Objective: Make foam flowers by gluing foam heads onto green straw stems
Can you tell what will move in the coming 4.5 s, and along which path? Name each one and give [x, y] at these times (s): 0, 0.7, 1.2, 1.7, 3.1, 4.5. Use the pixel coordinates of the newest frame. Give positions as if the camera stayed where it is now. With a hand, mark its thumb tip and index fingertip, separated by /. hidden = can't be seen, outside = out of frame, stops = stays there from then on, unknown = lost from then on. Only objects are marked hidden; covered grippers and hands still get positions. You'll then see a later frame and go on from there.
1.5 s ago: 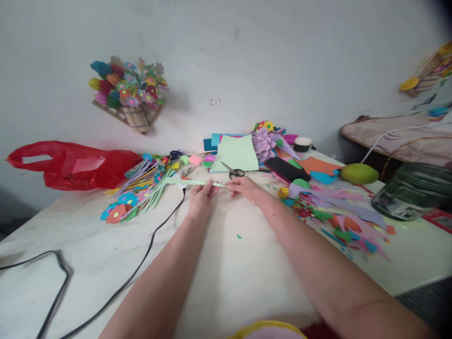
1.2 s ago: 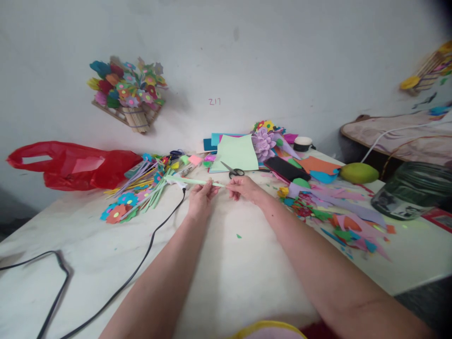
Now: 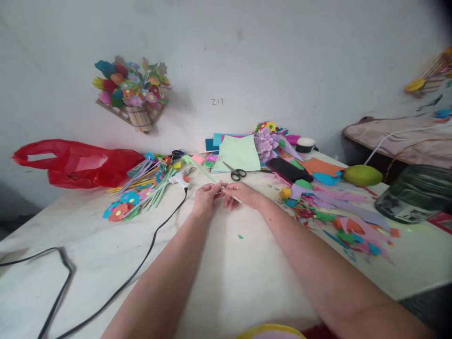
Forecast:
light green straw stem: [210, 178] [207, 177] [207, 178] [209, 176] [213, 187] [215, 200]
left hand: [221, 182]/[218, 190] [216, 180]/[217, 186] [209, 178]/[213, 181] [218, 181]/[219, 186] [203, 179]/[207, 179] [225, 181]/[226, 191]
right hand: [222, 190]/[223, 197] [221, 191]/[223, 198] [222, 193]/[223, 198] [221, 187]/[226, 196] [221, 196]/[225, 202] [229, 174]/[228, 182]

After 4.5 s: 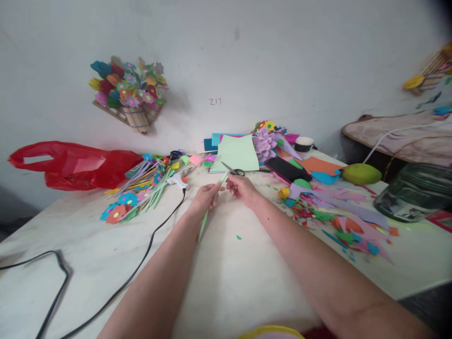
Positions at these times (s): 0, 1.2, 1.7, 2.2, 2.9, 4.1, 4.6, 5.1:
light green straw stem: [213, 201] [213, 206] [218, 201] [215, 201] [124, 174] [110, 175] [179, 184] [191, 191]
white corded hot glue gun: [178, 180] [178, 180] [178, 180] [178, 180] [178, 180] [184, 172] [217, 162] [218, 170]
left hand: [222, 182]/[224, 191] [229, 188]/[224, 193] [226, 193]/[223, 203] [212, 205]/[212, 213] [138, 186]/[145, 188] [118, 194]/[125, 193] [171, 193]/[174, 194] [185, 201]/[185, 196]
right hand: [227, 174]/[226, 182] [225, 178]/[231, 184] [233, 176]/[236, 183] [234, 174]/[236, 181] [190, 182]/[190, 184] [190, 182]/[191, 171] [209, 167]/[212, 167] [211, 177]/[215, 179]

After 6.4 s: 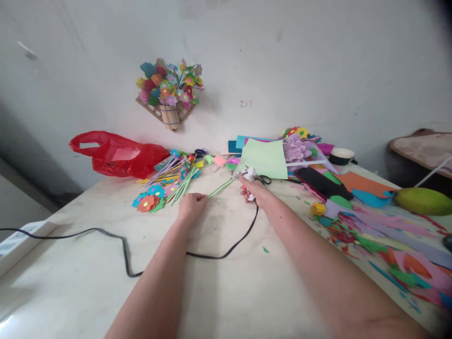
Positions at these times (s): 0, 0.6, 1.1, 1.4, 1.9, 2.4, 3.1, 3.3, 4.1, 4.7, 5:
white corded hot glue gun: [247, 175] [248, 176] [248, 176] [247, 176] [248, 174] [248, 175] [247, 177] [246, 177] [243, 173] [231, 171] [229, 171]
left hand: [206, 199]/[206, 199] [206, 200]/[207, 199] [206, 199]/[206, 198] [206, 199]/[206, 199] [205, 198]/[205, 197] [204, 198]/[204, 197] [205, 198]/[204, 197] [206, 197]/[204, 197] [204, 191]/[203, 189] [235, 198]/[236, 203] [230, 197]/[233, 201]
right hand: [239, 175]/[243, 187] [239, 176]/[243, 186] [238, 177]/[243, 185] [237, 178]/[242, 187] [238, 175]/[240, 186] [238, 176]/[242, 186] [236, 177]/[241, 187] [235, 179]/[239, 188] [232, 175]/[236, 183] [236, 180]/[238, 167] [236, 179]/[236, 169]

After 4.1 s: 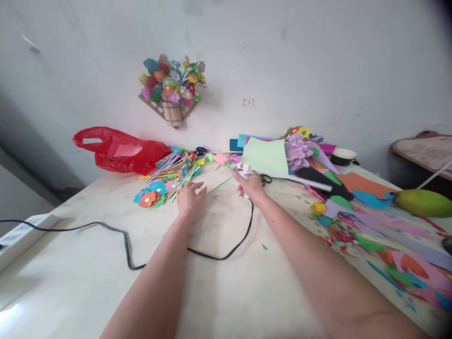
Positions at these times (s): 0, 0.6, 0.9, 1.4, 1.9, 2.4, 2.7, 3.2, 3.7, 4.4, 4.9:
white corded hot glue gun: [244, 171] [232, 169] [230, 168] [227, 168] [230, 167] [245, 168] [246, 171] [245, 173] [243, 173] [239, 176] [245, 172]
left hand: [205, 188]/[204, 187] [235, 196]/[237, 201] [231, 194]/[234, 199] [227, 191]/[231, 197] [216, 182]/[224, 187] [204, 193]/[200, 194] [203, 197]/[200, 197] stops
right hand: [233, 173]/[236, 181] [237, 178]/[239, 166] [236, 177]/[237, 167] [234, 176]/[235, 167] [235, 176]/[236, 168] [237, 176]/[243, 180] [239, 176]/[244, 183] [237, 175]/[243, 185] [236, 177]/[243, 186] [231, 179]/[239, 188] [236, 176]/[243, 185]

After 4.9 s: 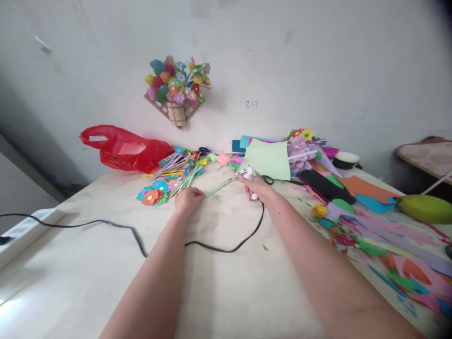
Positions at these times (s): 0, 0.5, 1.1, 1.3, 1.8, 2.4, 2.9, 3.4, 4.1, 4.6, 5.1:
white corded hot glue gun: [247, 173] [250, 172] [248, 174] [246, 174] [242, 176] [238, 178] [232, 179] [239, 177] [237, 177] [238, 176] [235, 178]
right hand: [238, 176]/[245, 185] [241, 174]/[246, 184] [239, 175]/[245, 185] [237, 176]/[244, 185] [233, 178]/[241, 186] [230, 181]/[237, 190] [224, 184]/[233, 192] [231, 179]/[237, 190] [229, 181]/[237, 190] [230, 180]/[237, 189] [227, 182]/[234, 191]

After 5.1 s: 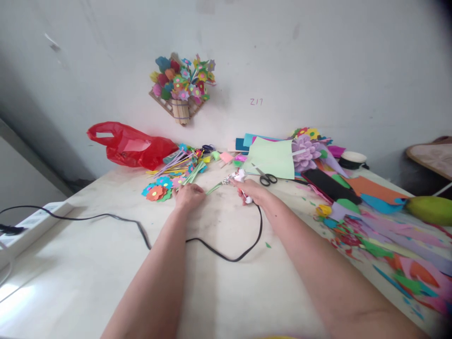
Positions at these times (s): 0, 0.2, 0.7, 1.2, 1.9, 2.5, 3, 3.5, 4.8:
light green straw stem: [214, 187] [212, 189] [211, 190] [212, 189] [211, 190] [212, 188] [210, 189] [208, 190] [204, 193]
white corded hot glue gun: [238, 175] [238, 176] [234, 178] [237, 177] [232, 179] [236, 176] [232, 179] [228, 181] [224, 183]
right hand: [230, 180]/[237, 189] [230, 180]/[236, 189] [225, 182]/[233, 191] [229, 180]/[236, 190] [223, 183]/[232, 192] [228, 179]/[233, 189] [223, 182]/[231, 192] [219, 184]/[228, 194] [215, 189]/[226, 197]

